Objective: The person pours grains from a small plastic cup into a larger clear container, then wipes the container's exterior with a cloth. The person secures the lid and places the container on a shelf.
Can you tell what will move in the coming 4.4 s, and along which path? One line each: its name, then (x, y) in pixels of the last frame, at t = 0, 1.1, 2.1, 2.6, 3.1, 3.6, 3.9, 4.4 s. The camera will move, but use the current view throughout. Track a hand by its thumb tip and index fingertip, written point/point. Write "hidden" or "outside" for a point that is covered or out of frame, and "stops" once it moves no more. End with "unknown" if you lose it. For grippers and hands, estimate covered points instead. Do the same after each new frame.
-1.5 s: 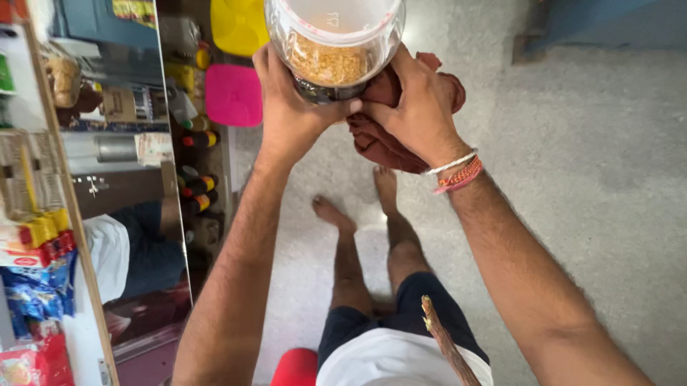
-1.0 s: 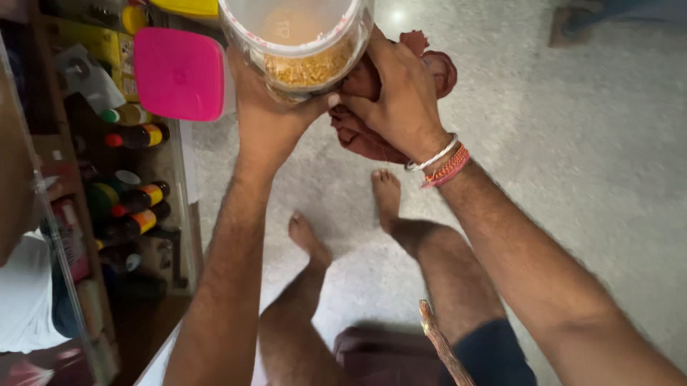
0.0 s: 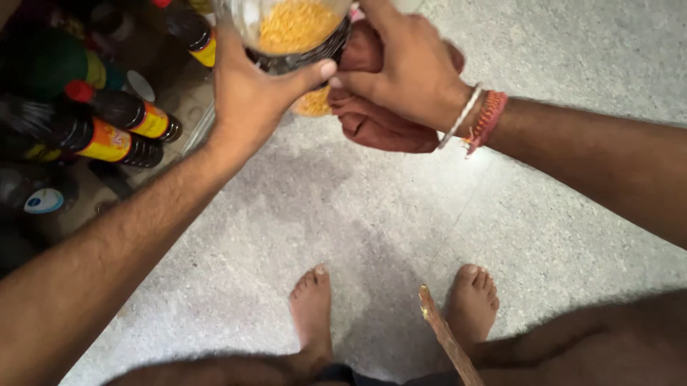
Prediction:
clear jar of yellow lentils: (297, 43) (190, 85) (203, 85) (257, 109) (246, 98) stops
reddish-brown cloth: (378, 113) (265, 143) (289, 116) (317, 135) (313, 123) stops
left hand: (332, 63)/outside (202, 72)/(148, 47) (220, 76)/(152, 48) (234, 93)/(223, 75) outside outside outside outside
right hand: (339, 81)/(353, 9) (228, 117)/(222, 55) (251, 107)/(224, 22) (287, 122)/(253, 70) (273, 122)/(245, 65) stops

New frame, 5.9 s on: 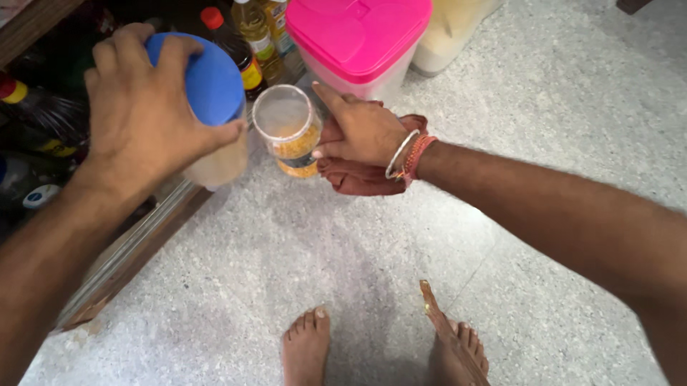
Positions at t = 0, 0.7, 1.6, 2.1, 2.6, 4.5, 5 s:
clear jar of yellow lentils: (289, 131) (289, 131) (246, 122) (197, 82) (199, 65) hidden hidden
reddish-brown cloth: (363, 172) (467, 217) (457, 207) (455, 209) (452, 209) hidden hidden
clear container with blue lid: (209, 107) (404, 168) (389, 156) (389, 154) (390, 153) hidden hidden
left hand: (234, 129)/(191, 44) (408, 199)/(409, 113) (248, 103)/(194, 65) (183, 38)/(124, 13) outside unknown
right hand: (315, 158)/(315, 78) (417, 201)/(406, 134) (407, 192)/(415, 110) stops

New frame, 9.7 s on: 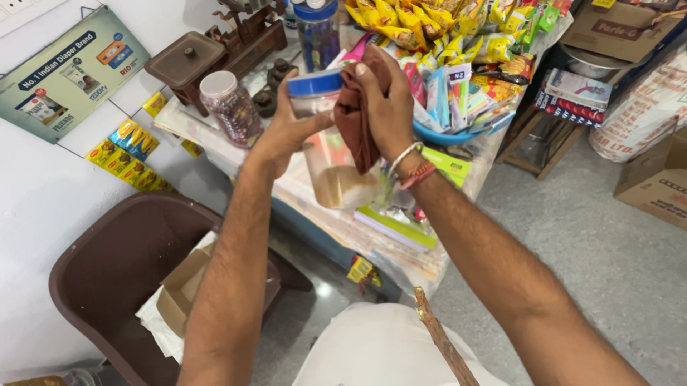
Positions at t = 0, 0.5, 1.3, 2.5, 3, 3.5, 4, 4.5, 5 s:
reddish-brown cloth: (357, 116) (335, 139) (323, 127) (342, 86) (321, 140) (334, 109) (309, 106) (305, 90) (325, 87)
clear container with blue lid: (333, 139) (308, 102) (297, 99) (312, 118) (273, 98) (295, 110) (297, 114) (303, 132) (311, 130)
left hand: (331, 117)/(288, 76) (295, 78)/(279, 72) (283, 77)/(266, 75) (277, 94)/(280, 88) (251, 72)/(245, 68) (270, 85)/(261, 71) (263, 95)/(258, 79) (281, 110)/(268, 87) (272, 110)/(271, 86)
right hand: (361, 71)/(371, 50) (332, 117)/(353, 71) (321, 95)/(339, 56) (333, 37)/(313, 49) (305, 124)/(328, 78) (330, 67)/(322, 58) (295, 77)/(308, 25) (275, 93)/(298, 35) (315, 34)/(297, 38)

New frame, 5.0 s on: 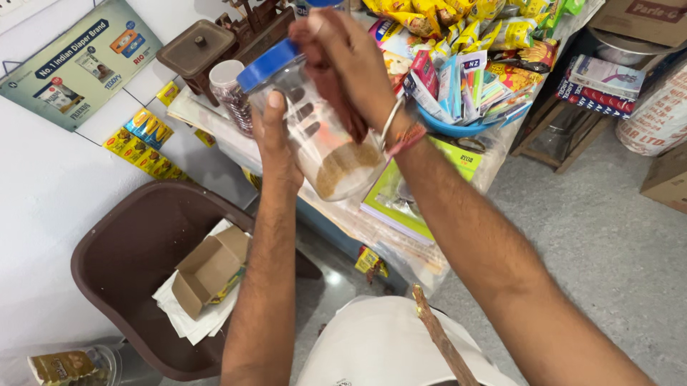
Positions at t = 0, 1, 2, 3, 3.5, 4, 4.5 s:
reddish-brown cloth: (327, 75) (348, 123) (318, 76) (332, 70) (323, 123) (317, 135) (319, 103)
clear container with blue lid: (313, 120) (286, 79) (302, 103) (310, 103) (276, 80) (273, 92) (285, 105)
left hand: (273, 99)/(274, 74) (286, 88)/(262, 82) (294, 103)/(288, 77) (295, 118)/(290, 94) (274, 95)/(268, 80) (265, 111)/(265, 88) (263, 120)/(274, 104)
right hand: (317, 19)/(299, 23) (347, 86)/(339, 83) (280, 70)/(305, 2) (328, 15)/(315, 13) (311, 111)/(332, 65) (302, 115)/(324, 74) (311, 63)/(315, 37)

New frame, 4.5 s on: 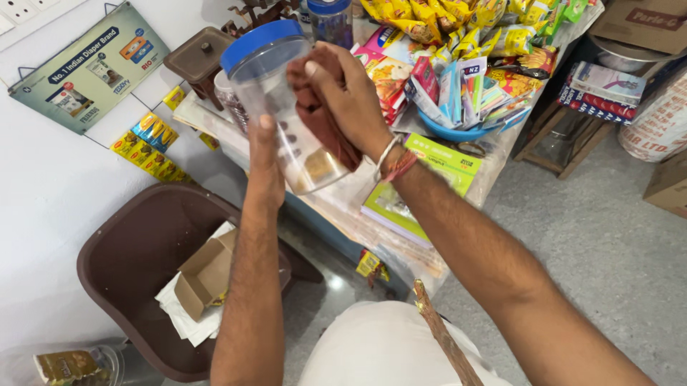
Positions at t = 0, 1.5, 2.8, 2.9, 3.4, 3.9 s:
reddish-brown cloth: (320, 107) (296, 67) (310, 117) (310, 124) (315, 130) (310, 110)
clear container with blue lid: (287, 109) (296, 116) (266, 89) (268, 91) (265, 85) (275, 97)
left hand: (265, 123)/(276, 108) (303, 116)/(275, 90) (268, 107)/(253, 89) (268, 106)/(255, 89) (266, 103)/(251, 81) (275, 121)/(255, 97)
right hand: (312, 68)/(316, 44) (266, 65)/(296, 12) (288, 112)/(311, 62) (294, 116)/(316, 67) (300, 123)/(322, 77) (288, 97)/(313, 47)

